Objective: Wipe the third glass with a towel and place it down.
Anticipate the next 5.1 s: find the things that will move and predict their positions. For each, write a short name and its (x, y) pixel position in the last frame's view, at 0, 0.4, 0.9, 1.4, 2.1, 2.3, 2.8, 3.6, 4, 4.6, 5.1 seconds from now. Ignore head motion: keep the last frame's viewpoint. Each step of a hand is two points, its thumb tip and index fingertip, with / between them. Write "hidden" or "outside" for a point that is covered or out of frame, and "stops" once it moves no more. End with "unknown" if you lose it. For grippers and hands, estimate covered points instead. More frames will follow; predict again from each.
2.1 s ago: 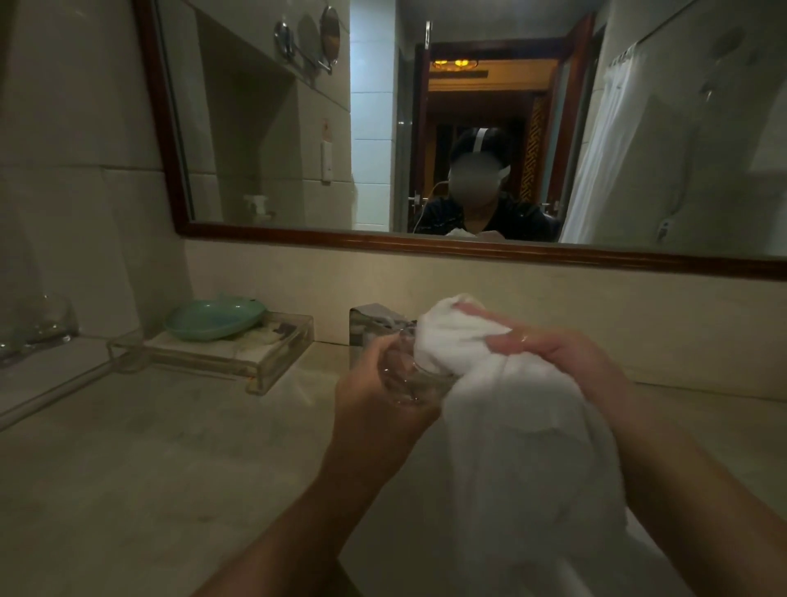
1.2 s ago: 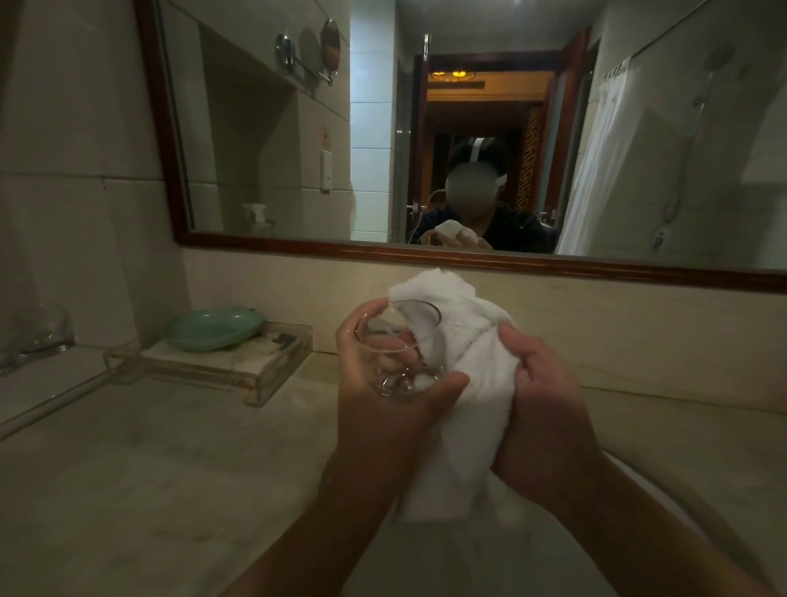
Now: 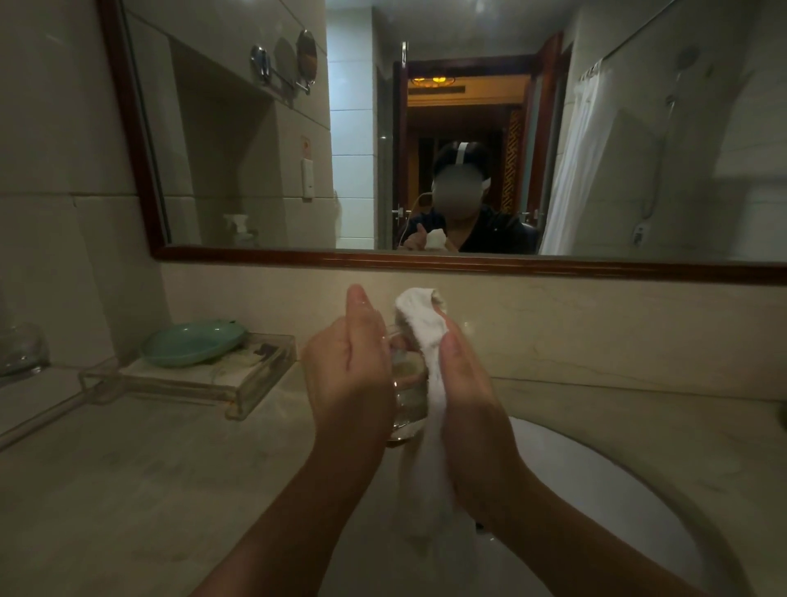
clear drinking glass: (403, 391) (413, 381) (409, 388) (418, 379) (408, 374) (400, 358) (342, 371) outside outside (37, 359) (59, 354)
white towel: (430, 400) (436, 433) (435, 440) (432, 379) (441, 410) (434, 350) (365, 452) (112, 464) stops
left hand: (358, 293)/(387, 364) (365, 296)/(388, 358) (346, 291)/(380, 362) (400, 310)/(413, 358) (387, 313)/(390, 306) (461, 350)/(423, 326) (343, 345)/(357, 299) outside (2, 366)/outside (53, 349)/outside (50, 368)/outside
right hand: (437, 329)/(413, 303) (450, 334)/(393, 351) (454, 337)/(385, 359) (445, 345)/(432, 311) (465, 335)/(423, 330) (436, 349)/(424, 318) (389, 327)/(336, 330) (1, 443)/(18, 400) outside (28, 419)/(26, 418) (33, 424)/(23, 416)

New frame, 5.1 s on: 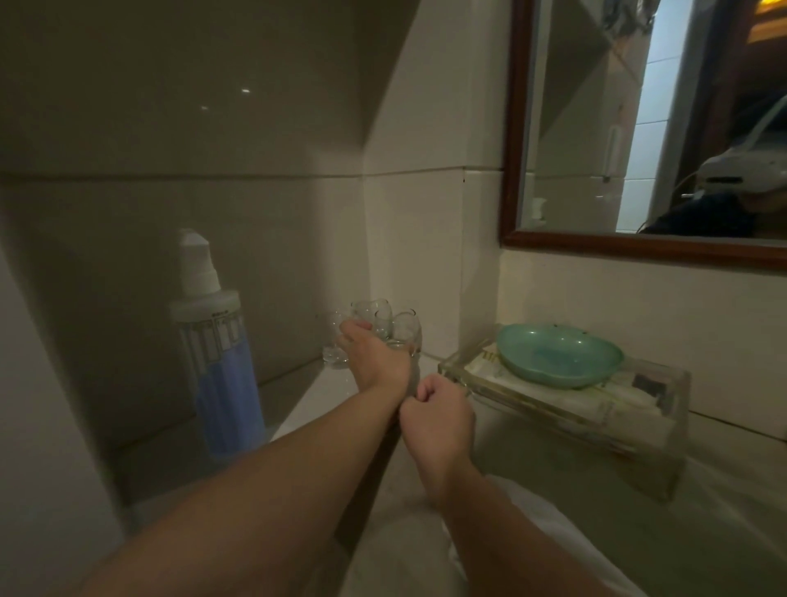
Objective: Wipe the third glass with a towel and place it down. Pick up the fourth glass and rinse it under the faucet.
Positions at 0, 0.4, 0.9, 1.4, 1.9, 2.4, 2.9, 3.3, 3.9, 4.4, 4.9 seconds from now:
left hand: (410, 349)/(369, 329) (392, 351)/(374, 333) (402, 352)/(396, 343) outside unknown
right hand: (419, 415)/(419, 408) (419, 415)/(421, 410) (416, 422)/(413, 419) outside unknown

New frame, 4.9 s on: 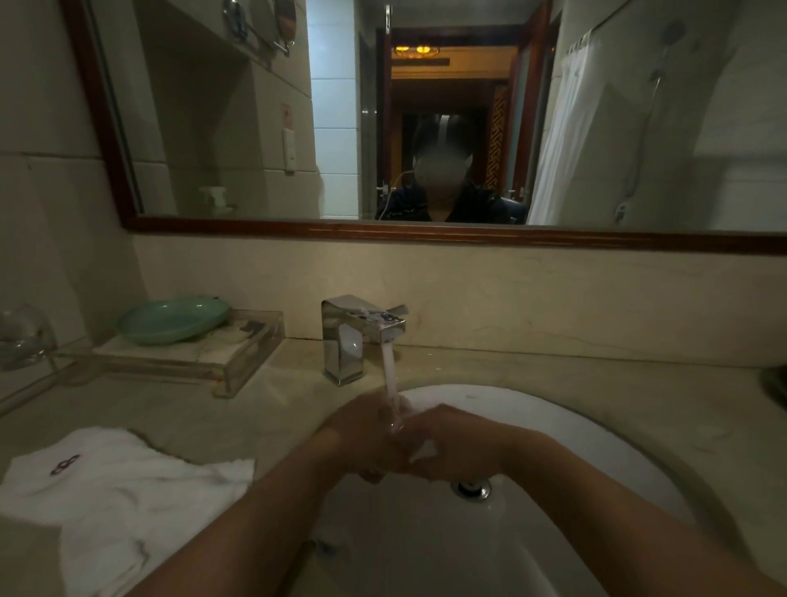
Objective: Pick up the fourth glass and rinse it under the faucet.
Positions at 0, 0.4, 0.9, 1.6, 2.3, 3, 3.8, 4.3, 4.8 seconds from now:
clear drinking glass: (400, 431) (390, 430) (396, 412) (413, 417) (442, 453) (454, 432) (457, 433) (451, 434) (445, 431)
left hand: (413, 462)/(414, 426) (411, 450)/(408, 446) (402, 460)/(401, 426) (427, 458)/(421, 403) (452, 494)/(461, 429) (471, 469)/(458, 409) (431, 396)/(441, 411) (429, 407)/(447, 436) (414, 392)/(432, 449)
right hand: (414, 468)/(390, 440) (395, 431)/(387, 442) (413, 371)/(408, 362) (429, 387)/(428, 369) (440, 481)/(439, 483) (461, 466)/(460, 466) (437, 442)/(436, 453) (436, 446)/(438, 446) (443, 441)/(437, 446)

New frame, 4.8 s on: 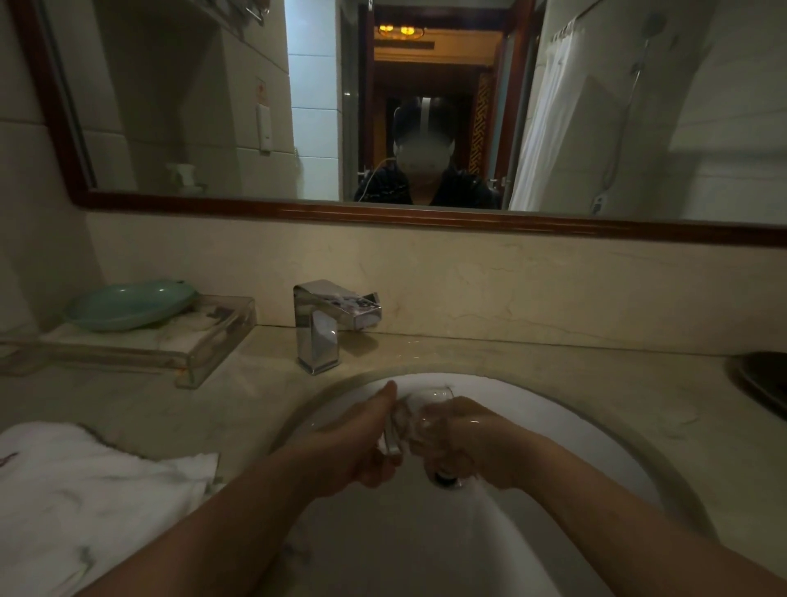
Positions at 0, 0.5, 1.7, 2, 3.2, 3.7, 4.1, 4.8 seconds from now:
clear drinking glass: (421, 421) (422, 425) (412, 424) (402, 426) (401, 432) (406, 434) (417, 419) (415, 419)
left hand: (390, 381)/(408, 439) (396, 382)/(410, 445) (392, 380)/(400, 414) (381, 373)/(393, 431) (378, 380)/(386, 447) (381, 381)/(388, 450) (395, 375)/(400, 414) (391, 380)/(399, 433)
right hand: (419, 431)/(413, 436) (410, 436)/(409, 447) (400, 434)/(397, 441) (408, 445)/(403, 454) (400, 434)/(398, 451) (402, 427)/(397, 437) (404, 444)/(401, 444) (406, 429)/(403, 444)

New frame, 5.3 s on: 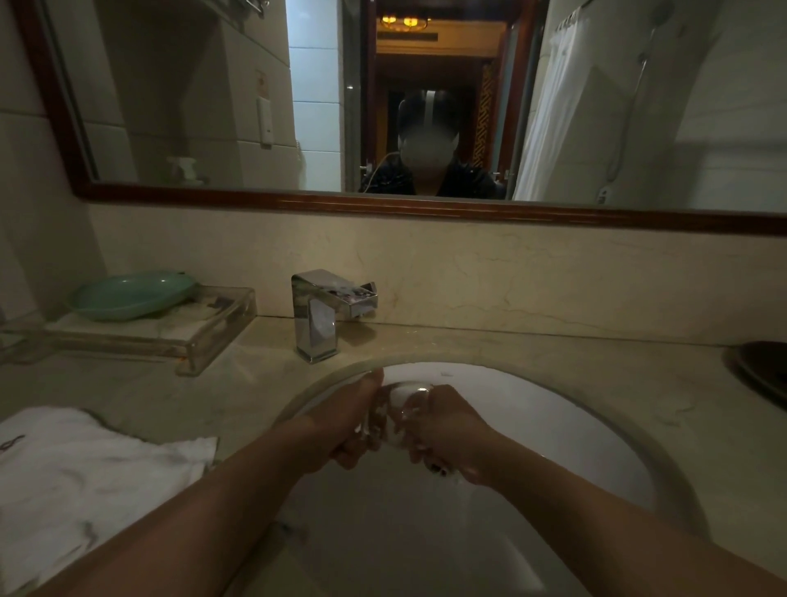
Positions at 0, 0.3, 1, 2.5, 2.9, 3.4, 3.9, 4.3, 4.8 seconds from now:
clear drinking glass: (398, 414) (395, 409) (392, 410) (393, 426) (389, 427) (398, 410) (396, 412) (403, 400) (407, 383)
left hand: (376, 364)/(389, 413) (382, 373)/(387, 403) (377, 374)/(382, 404) (361, 389)/(368, 425) (369, 370)/(369, 427) (371, 366)/(380, 411) (371, 368)/(378, 423) (382, 360)/(381, 382) (381, 342)/(384, 367)
right hand: (396, 416)/(395, 428) (391, 438)/(384, 434) (390, 438)/(377, 427) (395, 432)/(391, 442) (400, 430)/(386, 442) (382, 424)/(381, 427) (387, 420)/(387, 440) (389, 416)/(378, 416) (391, 396)/(385, 398)

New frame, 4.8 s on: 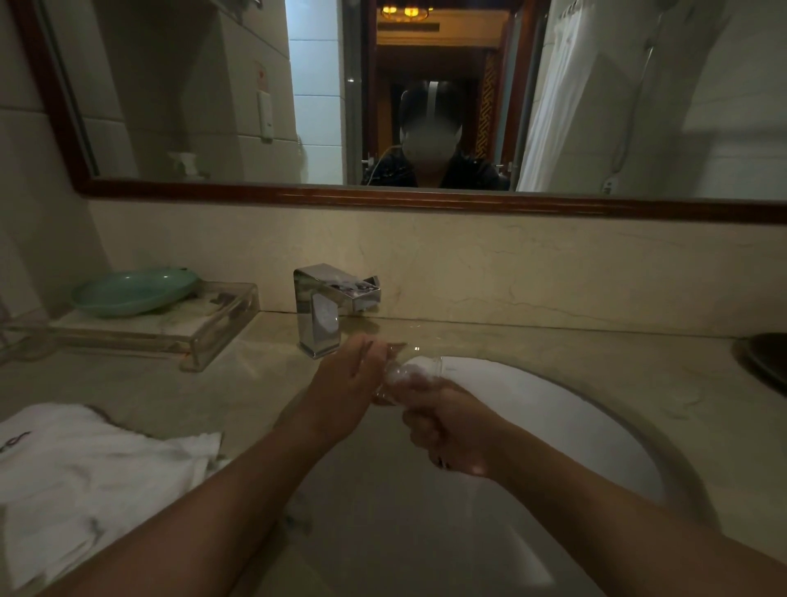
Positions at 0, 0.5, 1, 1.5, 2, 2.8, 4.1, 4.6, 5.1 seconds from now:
clear drinking glass: (411, 378) (409, 368) (411, 390) (401, 384) (399, 386) (375, 381) (371, 420) (360, 426) (370, 426)
left hand: (385, 337)/(388, 361) (414, 370)/(417, 348) (406, 351)/(414, 372) (383, 347)/(383, 370) (396, 349)/(399, 375) (384, 338)/(394, 365) unknown
right hand: (395, 391)/(389, 393) (410, 391)/(413, 411) (405, 386)/(394, 401) (402, 357)/(378, 382) (422, 348)/(397, 379) (367, 294)/(354, 301) (399, 359)/(379, 375) (372, 373)/(353, 386) (386, 391)/(376, 392)

